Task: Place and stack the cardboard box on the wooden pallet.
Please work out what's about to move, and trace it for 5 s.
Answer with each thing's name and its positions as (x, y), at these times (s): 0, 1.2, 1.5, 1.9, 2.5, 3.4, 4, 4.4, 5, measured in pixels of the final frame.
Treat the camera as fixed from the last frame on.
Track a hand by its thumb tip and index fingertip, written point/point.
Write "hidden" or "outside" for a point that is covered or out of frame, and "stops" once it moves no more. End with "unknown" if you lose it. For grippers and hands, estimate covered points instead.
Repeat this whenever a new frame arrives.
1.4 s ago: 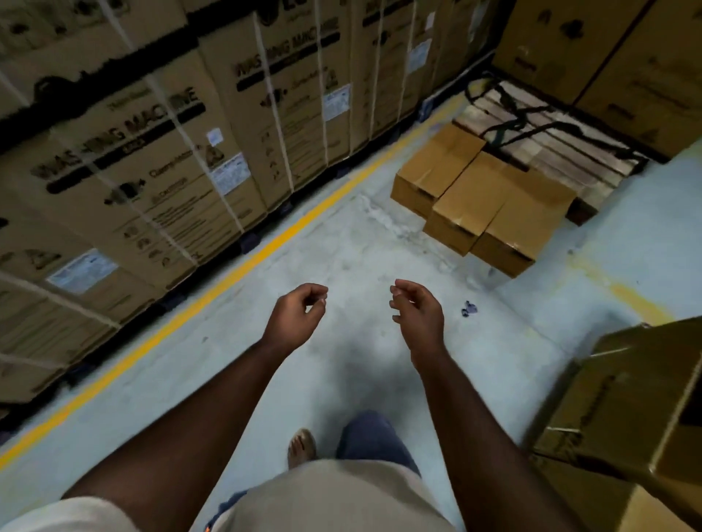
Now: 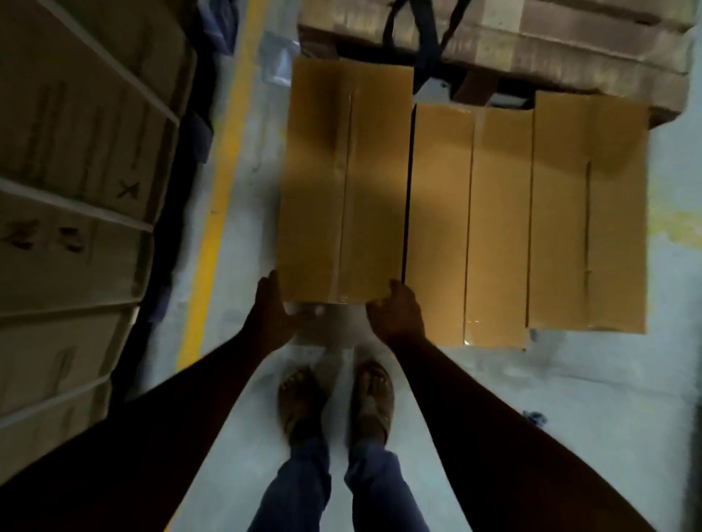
taped brown cardboard box: (346, 181) (310, 248) outside hidden hidden hidden hidden hidden hidden
left hand: (322, 305)/(275, 268) (253, 300)/(235, 300) outside/(197, 464) unknown
right hand: (364, 302)/(385, 284) (364, 326)/(396, 311) outside unknown

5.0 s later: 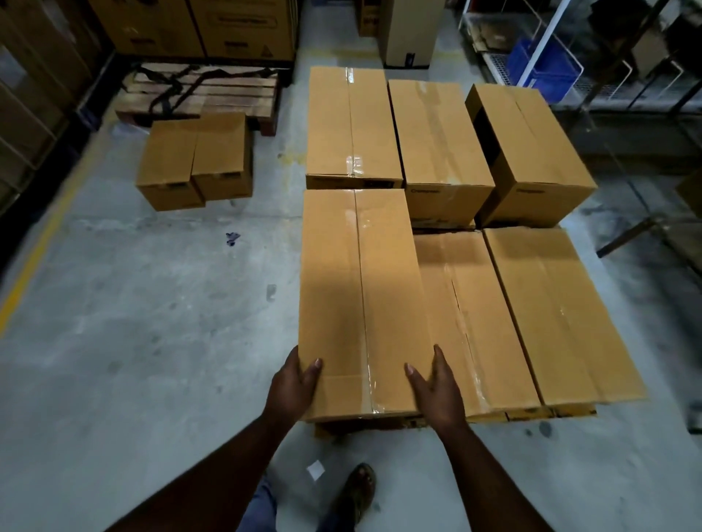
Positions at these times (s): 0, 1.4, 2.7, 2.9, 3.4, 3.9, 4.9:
taped brown cardboard box: (169, 161) (169, 161) (169, 161) (169, 161) (174, 151) (168, 155) (88, 83)
left hand: (321, 358)/(307, 347) (144, 327)/(148, 319) (37, 129)/(36, 122) (75, 131)/(76, 129) (146, 172)/(137, 180) (138, 157)/(135, 162) (6, 91)/(12, 89)
right hand: (407, 367)/(437, 345) (210, 300)/(205, 289) (74, 106)/(79, 106) (107, 124)/(112, 126) (173, 174)/(187, 176) (169, 168)/(181, 166) (80, 101)/(93, 89)

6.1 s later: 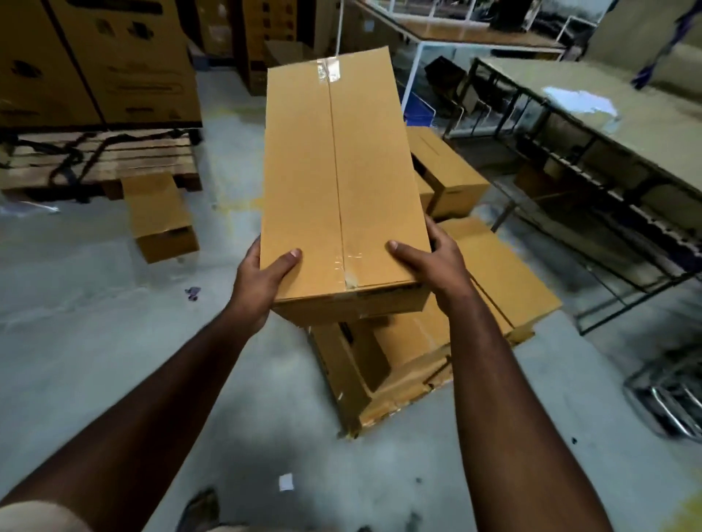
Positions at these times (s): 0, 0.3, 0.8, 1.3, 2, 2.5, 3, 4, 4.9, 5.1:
taped brown cardboard box: (338, 181) (417, 187) (528, 201) (493, 259) (472, 259) (467, 258) (465, 257) (446, 241) stops
left hand: (296, 251)/(280, 236) (402, 246)/(373, 230) (538, 252)/(506, 235) (524, 290)/(493, 287) (529, 321)/(471, 286) (515, 320)/(467, 288) (511, 309)/(473, 287) (216, 409)/(216, 396) (59, 205)/(61, 203) (73, 190)/(75, 186)
right hand: (392, 245)/(417, 212) (488, 236)/(494, 212) (597, 242)/(597, 218) (563, 279)/(545, 270) (540, 311)/(526, 271) (534, 311)/(524, 268) (527, 300)/(517, 273) (267, 343)/(260, 341) (106, 189)/(101, 185) (105, 175)/(102, 174)

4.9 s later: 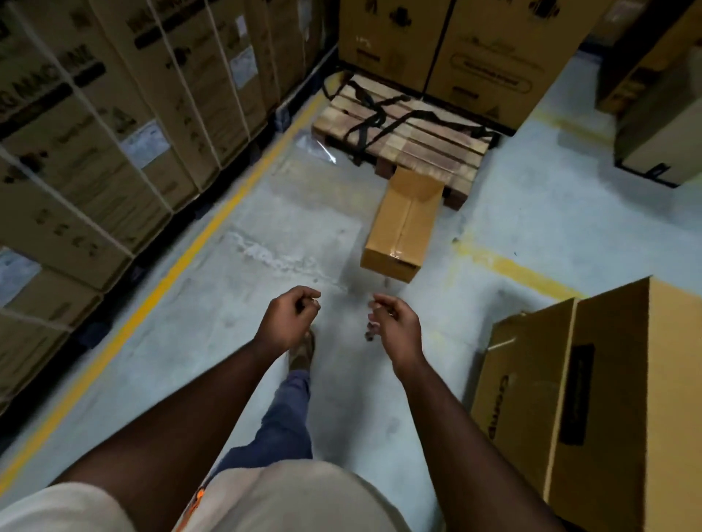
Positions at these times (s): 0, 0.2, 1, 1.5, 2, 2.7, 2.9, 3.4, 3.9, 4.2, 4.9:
taped brown cardboard box: (403, 223) (403, 223) (406, 220) (414, 211) (424, 188) (515, 372) outside outside outside hidden outside
left hand: (316, 309)/(320, 303) (346, 248)/(351, 242) (387, 242)/(365, 246) (392, 221)/(383, 218) (348, 174)/(355, 183) (357, 514)/(373, 436) outside outside unknown
right hand: (374, 307)/(372, 300) (386, 248)/(384, 242) (414, 253)/(433, 261) (429, 238)/(436, 240) (448, 228)/(469, 225) outside outside unknown

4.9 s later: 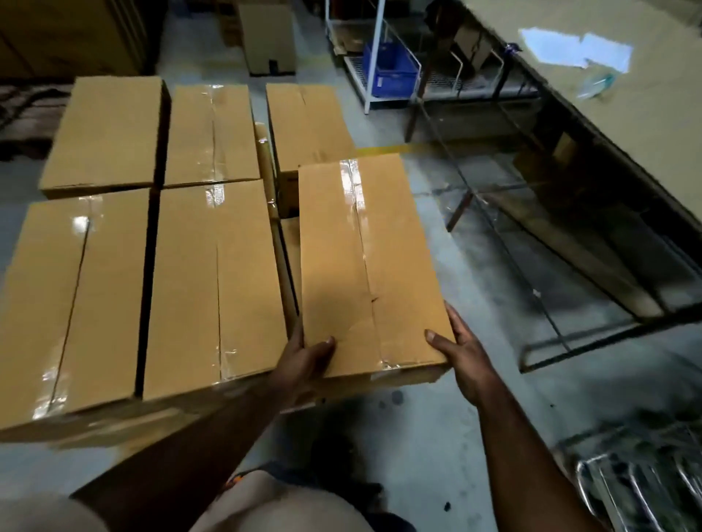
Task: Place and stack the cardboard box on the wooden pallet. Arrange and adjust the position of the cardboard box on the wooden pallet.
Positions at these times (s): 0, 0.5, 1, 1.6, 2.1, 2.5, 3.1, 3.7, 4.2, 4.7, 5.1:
taped brown cardboard box: (367, 265) (348, 275) (336, 266) (341, 260) stops
left hand: (333, 341)/(320, 316) (343, 339)/(319, 316) (347, 373)/(304, 312) (351, 363)/(322, 320) (351, 445)/(352, 425) (339, 476)/(345, 462) (329, 437)/(326, 429) (331, 401)/(315, 392) (325, 399)/(316, 391) (293, 422)/(296, 415) (214, 438)/(210, 426)
right hand: (420, 333)/(435, 304) (418, 328)/(421, 302) (397, 324)/(410, 291) (410, 334)/(422, 299) (412, 392)/(405, 381) (391, 445)/(383, 437) (360, 414)/(358, 414) (370, 390)/(372, 384) (389, 377)/(401, 368) (303, 423)/(298, 420) (263, 413)/(258, 411)

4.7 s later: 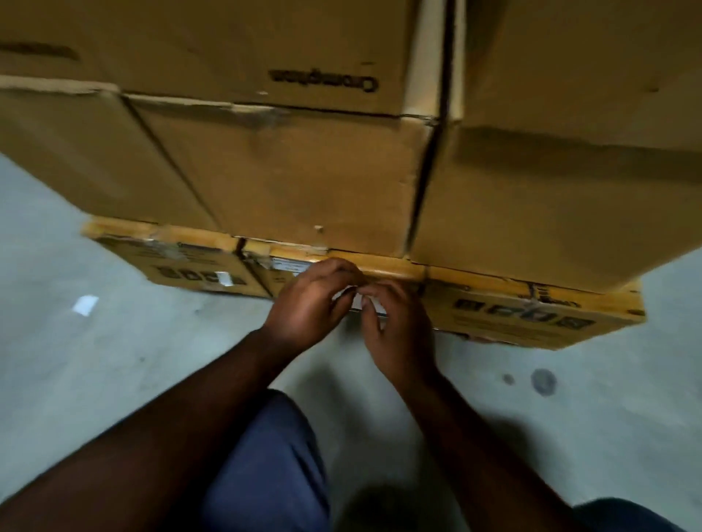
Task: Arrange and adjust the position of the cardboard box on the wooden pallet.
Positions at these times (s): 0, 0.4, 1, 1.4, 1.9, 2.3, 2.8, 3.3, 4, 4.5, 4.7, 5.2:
left hand: (349, 289)/(358, 278) (214, 263)/(214, 239) (221, 250)/(228, 238) (231, 258)/(231, 240) (236, 271)/(233, 241) (162, 240)/(97, 237) (104, 262)/(114, 250) unknown
right hand: (366, 300)/(359, 293) (302, 256)/(296, 250) (287, 248)/(293, 253) (297, 255)/(294, 249) (311, 286)/(291, 251) (276, 277)/(263, 249) (204, 287)/(176, 271) unknown

